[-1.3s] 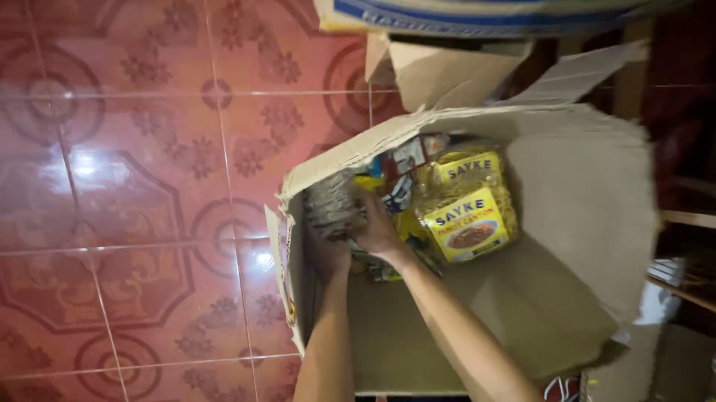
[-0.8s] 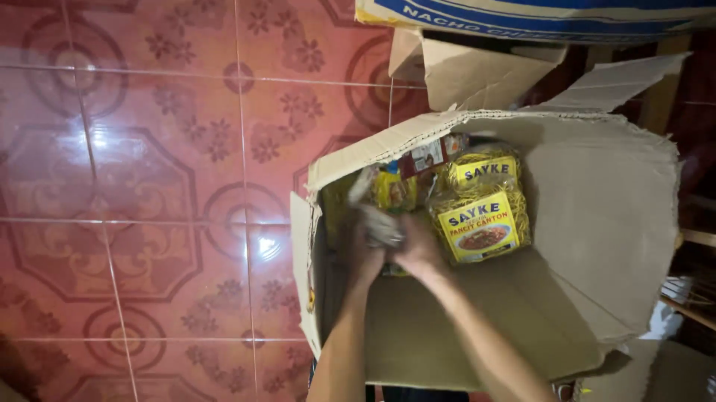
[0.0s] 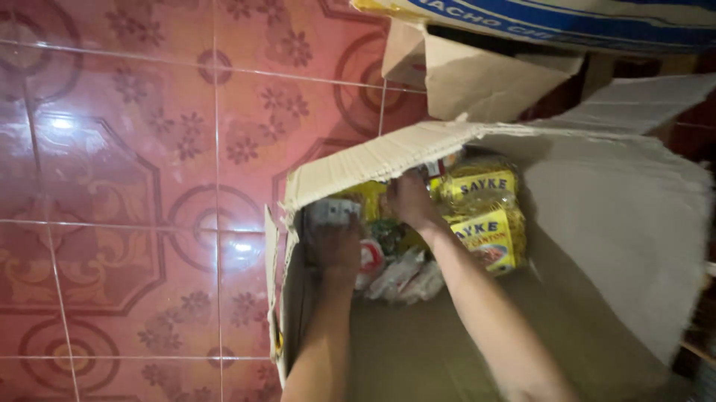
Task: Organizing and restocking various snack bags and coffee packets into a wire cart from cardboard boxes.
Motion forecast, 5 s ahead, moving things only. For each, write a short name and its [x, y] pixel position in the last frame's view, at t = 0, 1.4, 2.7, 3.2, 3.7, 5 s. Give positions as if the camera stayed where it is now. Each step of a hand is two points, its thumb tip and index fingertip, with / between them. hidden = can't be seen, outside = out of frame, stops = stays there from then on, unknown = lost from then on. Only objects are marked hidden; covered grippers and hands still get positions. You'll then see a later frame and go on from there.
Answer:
white noodle pack with yellow labels and blue end: hidden [358, 228] [375, 302] outside outside hidden
white noodle pack with yellow labels and blue end: hidden hidden [446, 214] outside hidden hidden
left hand: [349, 232]/[352, 210] [343, 198]/[353, 203] [353, 264]/[374, 260] [355, 399]/[454, 389] unknown
right hand: [381, 188]/[384, 181] [383, 255]/[379, 259] [444, 221]/[463, 208] outside unknown

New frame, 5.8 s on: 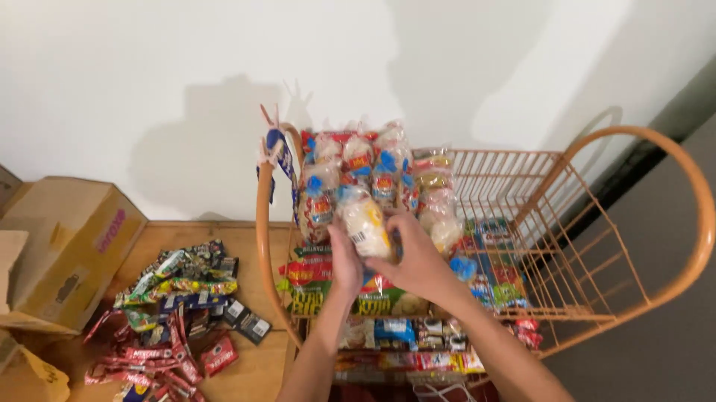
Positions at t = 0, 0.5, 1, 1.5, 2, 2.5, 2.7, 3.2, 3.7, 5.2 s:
white noodle pack with yellow labels and blue end: [365, 226] [357, 199] [341, 196] [338, 190] [345, 196] [351, 200] [351, 200] [351, 200] [351, 200] hidden
white noodle pack with yellow labels and blue end: [345, 218] [303, 223] [310, 232] [348, 227] [383, 203] [377, 196] [372, 200] [373, 202] [373, 202] hidden
left hand: [327, 224]/[352, 201] [323, 237]/[317, 220] [321, 255]/[312, 225] [354, 250]/[324, 202] [359, 216]/[343, 191] [367, 227]/[356, 192] [367, 230]/[358, 195] [368, 230]/[351, 191] [375, 239]/[352, 204] outside
right hand: [370, 265]/[385, 229] [346, 228]/[374, 185] [337, 227]/[358, 189] [378, 229]/[374, 190] [389, 219]/[398, 193] [384, 212]/[388, 202] [375, 221]/[384, 200] [374, 236]/[383, 200] [385, 243]/[387, 210] outside

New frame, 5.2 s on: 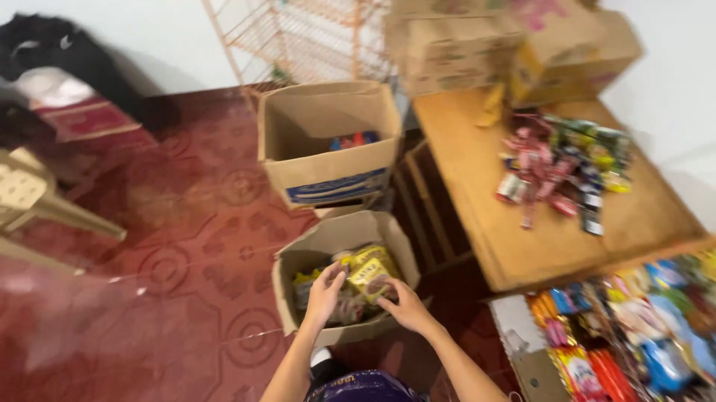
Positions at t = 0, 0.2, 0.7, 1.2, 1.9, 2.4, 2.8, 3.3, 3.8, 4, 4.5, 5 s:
red and white sachet: hidden hidden hidden hidden hidden hidden [340, 284] [334, 270] [334, 288] [334, 288] [334, 288] hidden
left hand: [342, 274]/[340, 263] [308, 271]/[306, 262] [314, 248]/[314, 243] [335, 251]/[333, 249] [323, 291]/[315, 287] [327, 306]/[319, 297] [323, 281]/[323, 274] [330, 282]/[320, 272] [316, 288]/[312, 293] [318, 285]/[313, 290] [317, 286]/[307, 291] [318, 286]/[309, 284]
right hand: [379, 299]/[386, 278] [349, 294]/[356, 279] [338, 289]/[343, 286] [361, 281]/[362, 281] [358, 272]/[362, 268] [354, 274]/[355, 269] [336, 258]/[336, 252] [339, 253]/[334, 249] [338, 263]/[332, 257] [334, 276]/[333, 269] [331, 276]/[329, 267] [338, 253]/[335, 255]

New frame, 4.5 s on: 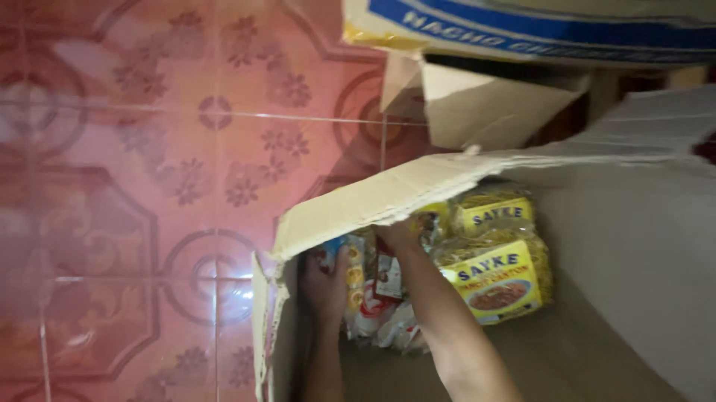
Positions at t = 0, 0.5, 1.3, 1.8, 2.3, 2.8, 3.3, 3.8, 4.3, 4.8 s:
white noodle pack with yellow labels and blue end: [351, 276] [347, 281] outside hidden hidden hidden hidden hidden hidden hidden
white noodle pack with red print and blue ends: hidden [400, 207] outside hidden hidden hidden hidden hidden hidden hidden
left hand: [346, 250]/[321, 246] [353, 274]/[331, 253] outside unknown
right hand: [370, 211]/[371, 191] [415, 198]/[406, 197] unknown

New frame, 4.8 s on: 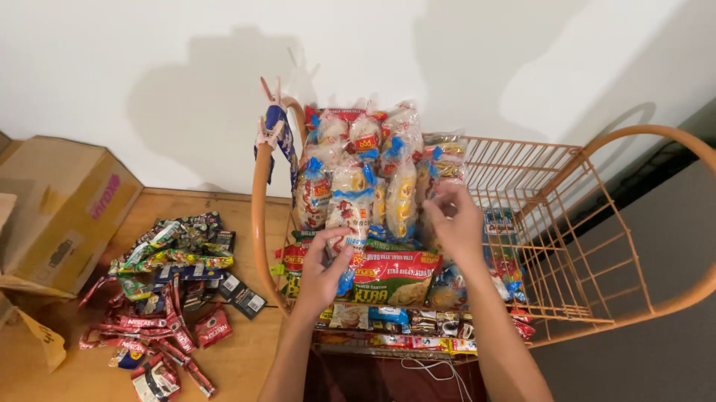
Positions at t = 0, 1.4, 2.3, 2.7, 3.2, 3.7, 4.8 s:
white noodle pack with red print and blue ends: [348, 224] [332, 202] [329, 201] [313, 221] stops
clear noodle pack with blue ends: [450, 288] [450, 288] [450, 288] [450, 288] [504, 297] [470, 277] [460, 284]
left hand: [350, 250]/[348, 234] [320, 236]/[308, 204] [334, 241]/[324, 211] [366, 254]/[359, 223] [499, 300]/[513, 275] [459, 275]/[474, 245] [469, 302]/[459, 264]
right hand: [428, 203]/[439, 191] [324, 219]/[343, 223] [337, 219]/[340, 222] [388, 248]/[387, 246] [518, 313]/[522, 277] [482, 284]/[489, 248] [480, 241]/[472, 221]

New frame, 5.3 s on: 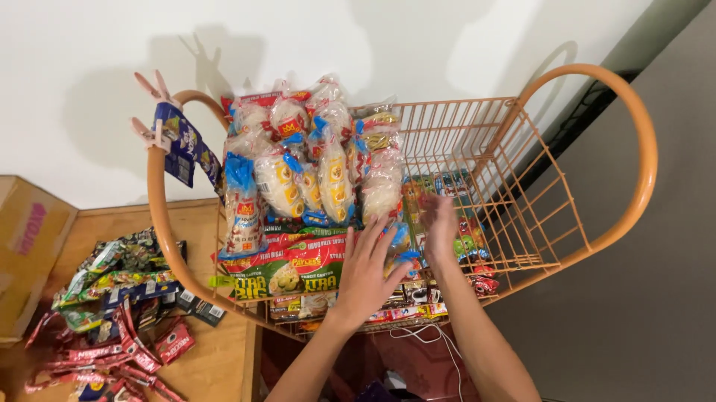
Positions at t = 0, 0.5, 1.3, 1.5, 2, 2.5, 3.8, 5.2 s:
clear noodle pack with blue ends: [401, 255] [391, 268] [391, 268] hidden hidden hidden hidden hidden
left hand: [410, 265]/[394, 227] [346, 253]/[342, 227] outside outside outside outside outside outside
right hand: [446, 199]/[426, 192] [436, 222]/[414, 214] outside outside outside outside outside outside

